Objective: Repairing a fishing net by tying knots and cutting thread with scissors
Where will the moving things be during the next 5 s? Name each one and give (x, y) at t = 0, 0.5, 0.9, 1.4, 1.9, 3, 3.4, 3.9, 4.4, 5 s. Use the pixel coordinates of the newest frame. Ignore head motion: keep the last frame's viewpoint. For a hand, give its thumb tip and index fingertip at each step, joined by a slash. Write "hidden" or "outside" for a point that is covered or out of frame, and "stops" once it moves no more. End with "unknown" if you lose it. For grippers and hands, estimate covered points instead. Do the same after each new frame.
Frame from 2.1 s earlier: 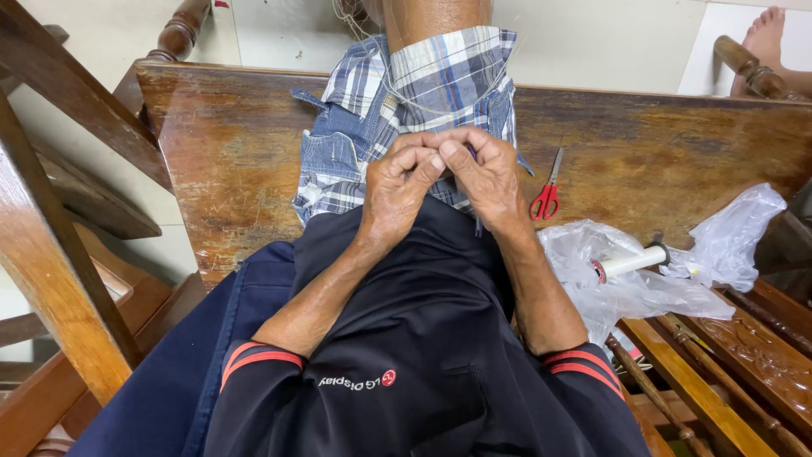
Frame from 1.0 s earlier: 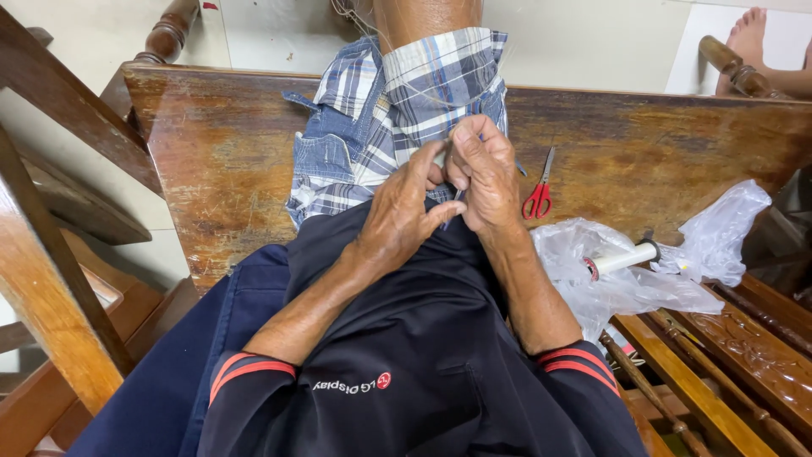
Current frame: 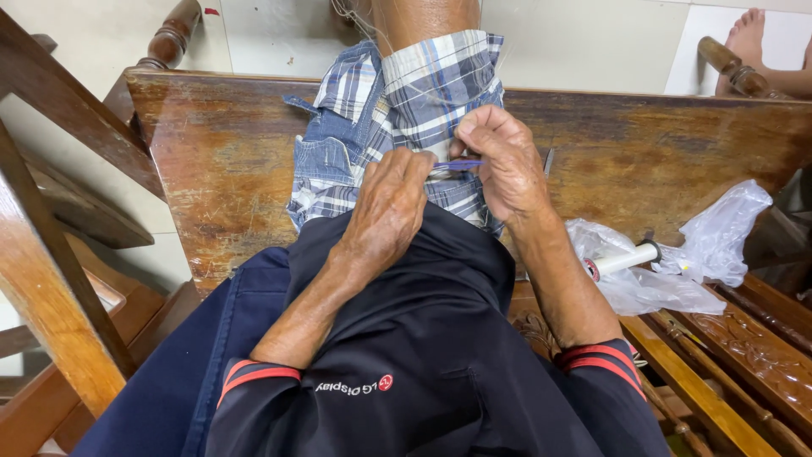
purple netting needle: (454, 165) (413, 166) (384, 144) (382, 156) (388, 163) (379, 142) (373, 143) (366, 144) (365, 149) (364, 152)
clear nylon fishing net line: (438, 107) (426, 116) (420, 122) (418, 121) (418, 121) (410, 127) (407, 127) stops
left hand: (423, 182)/(436, 159) (433, 172)/(428, 156) (391, 151)/(386, 115) (397, 148)/(402, 129) (411, 152)/(414, 147) (404, 143)/(410, 149) (397, 141)/(406, 152) (391, 142)/(399, 155) (392, 149)/(398, 157) (398, 156)/(398, 157)
right hand: (460, 125)/(462, 129) (439, 141)/(440, 151) (427, 149)/(431, 156) (426, 149)/(430, 159) (427, 151)/(431, 161) (412, 169)/(417, 173) (425, 152)/(425, 162) (427, 142)/(427, 151) (413, 142)/(411, 152) (420, 140)/(414, 145)

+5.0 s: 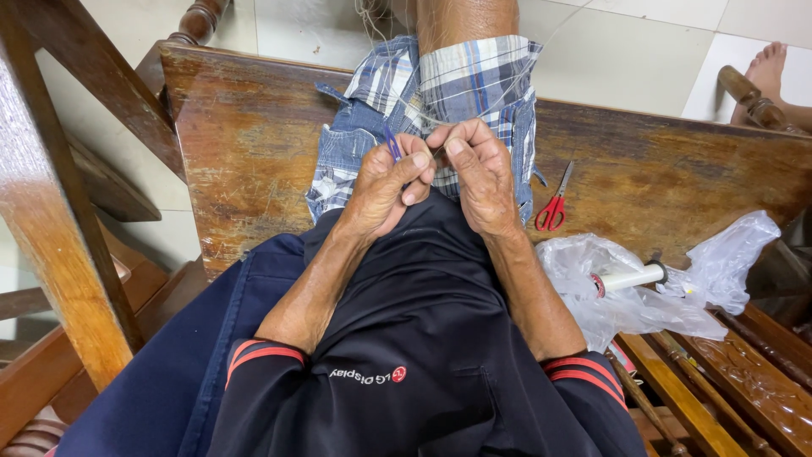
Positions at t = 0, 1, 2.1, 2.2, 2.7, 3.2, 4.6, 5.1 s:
purple netting needle: (393, 147) (455, 140) (426, 153) (423, 153) (413, 156) (412, 159) (394, 154) (402, 161)
clear nylon fishing net line: (434, 124) (494, 114) (473, 134) (471, 135) (467, 133) (464, 131) (441, 130) (444, 130)
left hand: (427, 154)/(426, 155) (494, 152)/(491, 153) (460, 153)/(459, 149) (458, 152)/(458, 148) (450, 153)/(451, 147) (444, 153)/(447, 153) (423, 164)/(428, 163) (429, 161)/(434, 160)
right hand: (451, 140)/(445, 145) (526, 138)/(522, 144) (502, 163)/(498, 172) (503, 162)/(497, 174) (486, 180)/(485, 190) (488, 170)/(485, 183) (444, 171)/(452, 181) (459, 166)/(464, 177)

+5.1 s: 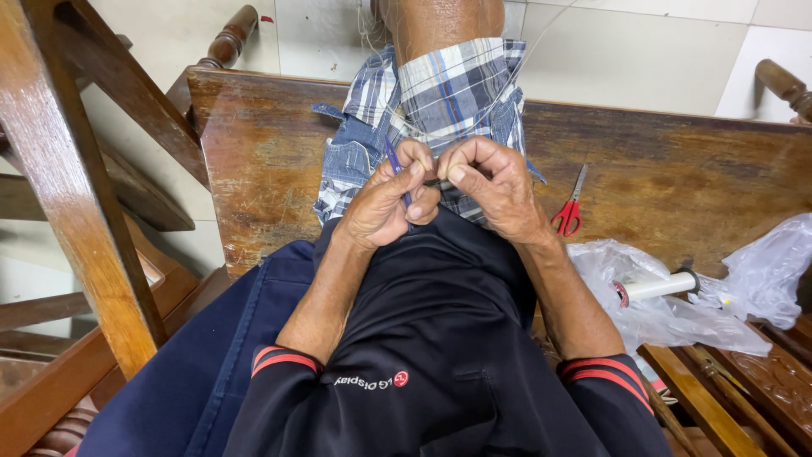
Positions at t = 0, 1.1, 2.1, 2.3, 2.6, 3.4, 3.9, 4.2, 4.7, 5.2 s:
purple netting needle: (396, 165) (384, 167) (364, 175) (365, 184) (347, 180) (395, 182) (421, 177) (416, 170) stops
clear nylon fishing net line: (434, 133) (435, 126) (430, 132) (431, 133) (431, 133) (434, 132) (439, 125) stops
left hand: (421, 164)/(427, 163) (411, 158)/(416, 146) (381, 153)/(384, 148) (381, 159)/(388, 147) (361, 157)/(382, 155) (412, 160)/(413, 156) (436, 160)/(443, 151) (438, 158)/(449, 150) stops
right hand: (448, 167)/(454, 179) (460, 166)/(458, 177) (461, 154)/(461, 172) (463, 151)/(461, 166) (464, 151)/(462, 164) (463, 153)/(460, 164) (455, 165)/(456, 176) stops

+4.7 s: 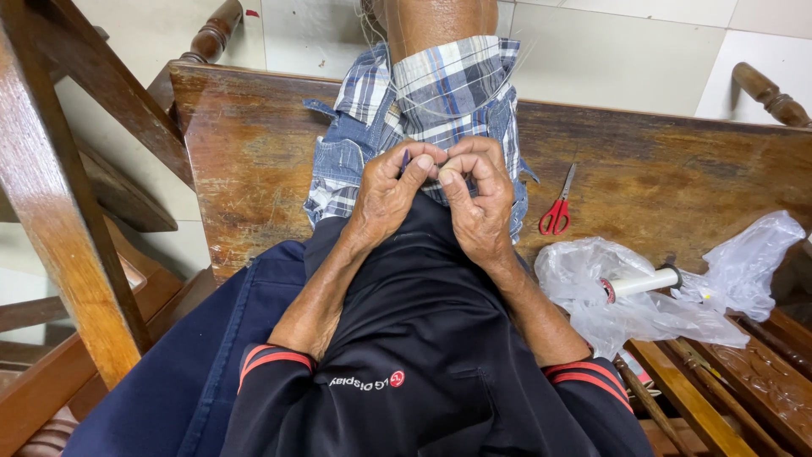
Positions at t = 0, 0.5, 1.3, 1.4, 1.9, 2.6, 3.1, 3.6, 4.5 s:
purple netting needle: (406, 160) (405, 165) (395, 160) (390, 157) (405, 163) (398, 156) (382, 158) (387, 165) (394, 166)
left hand: (429, 157)/(444, 155) (431, 155)/(444, 155) (413, 146)/(430, 142) (406, 144)/(423, 141) (425, 145)/(432, 138) (424, 141)/(436, 145) (399, 135)/(408, 130) (410, 142)/(413, 142) (420, 146)/(425, 141)
right hand: (446, 166)/(447, 175) (445, 165)/(447, 174) (446, 161)/(448, 171) (446, 161)/(449, 171) (450, 160)/(452, 171) (445, 163)/(447, 173) (444, 161)/(446, 172) (442, 160)/(445, 172) (468, 160)/(472, 168)

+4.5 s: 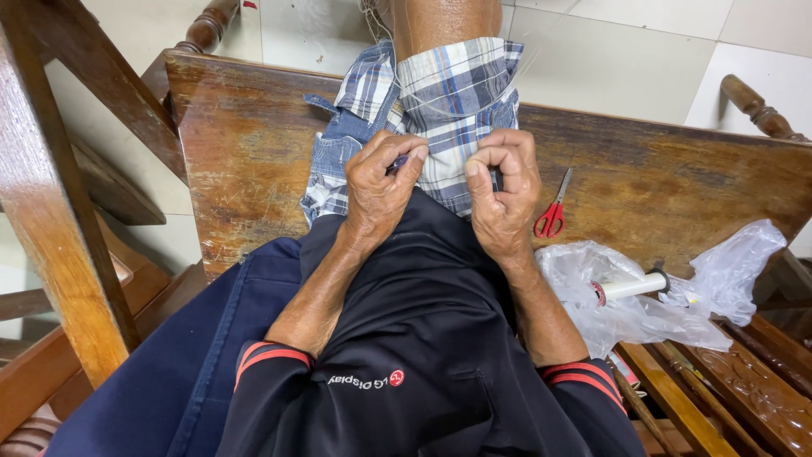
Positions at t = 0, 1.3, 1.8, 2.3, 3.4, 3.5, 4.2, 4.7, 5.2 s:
purple netting needle: (397, 164) (406, 169) (410, 172) (405, 169) (397, 187) (398, 191) (391, 213) (389, 217) (386, 218)
clear nylon fishing net line: (441, 121) (436, 123) (438, 122) (438, 121) (422, 123) (421, 124) (412, 148) stops
left hand: (424, 144)/(429, 140) (435, 157)/(445, 150) (432, 161)/(447, 154) (435, 154)/(442, 157) (422, 159)/(423, 168) (420, 161)/(421, 171) (426, 181)/(428, 192) (425, 188)/(430, 196) (423, 187)/(426, 197)
right hand: (473, 160)/(476, 168) (442, 172)/(442, 180) (440, 173)/(440, 178) (440, 172)/(440, 177) (435, 144)/(439, 156) (436, 146)/(439, 156) (421, 153)/(425, 152) (413, 161)/(418, 160) (423, 158)/(429, 162)

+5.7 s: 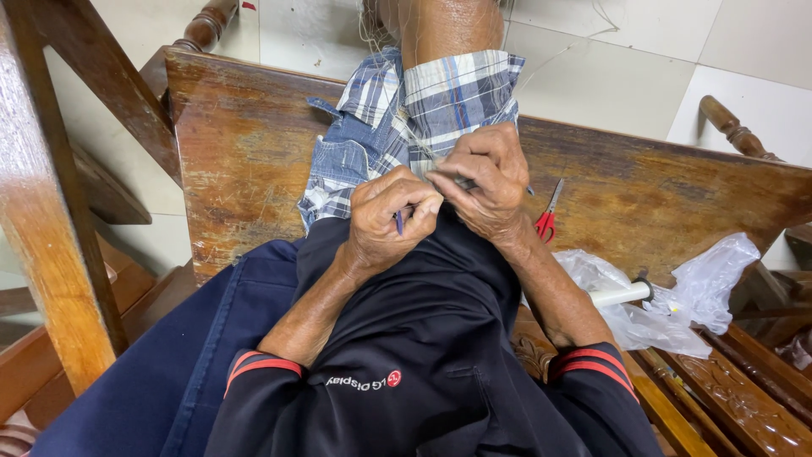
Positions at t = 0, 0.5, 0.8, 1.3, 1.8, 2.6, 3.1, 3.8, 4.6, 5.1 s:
purple netting needle: (398, 222) (401, 218) (390, 216) (389, 215) (391, 215) (398, 216) (404, 217) (422, 232) (421, 233) (417, 237)
clear nylon fishing net line: (426, 155) (435, 150) (428, 154) (428, 157) (433, 161) (431, 173) (447, 167) (450, 174) (435, 166) (433, 167)
right hand: (429, 167)/(438, 165) (429, 174)/(437, 170) (441, 180)/(437, 170) (446, 190)/(444, 177) (449, 194)/(452, 190) (450, 191)/(456, 194) (453, 184)/(456, 182) (460, 186)/(465, 188) (447, 195)/(453, 201) (443, 196)/(454, 198)

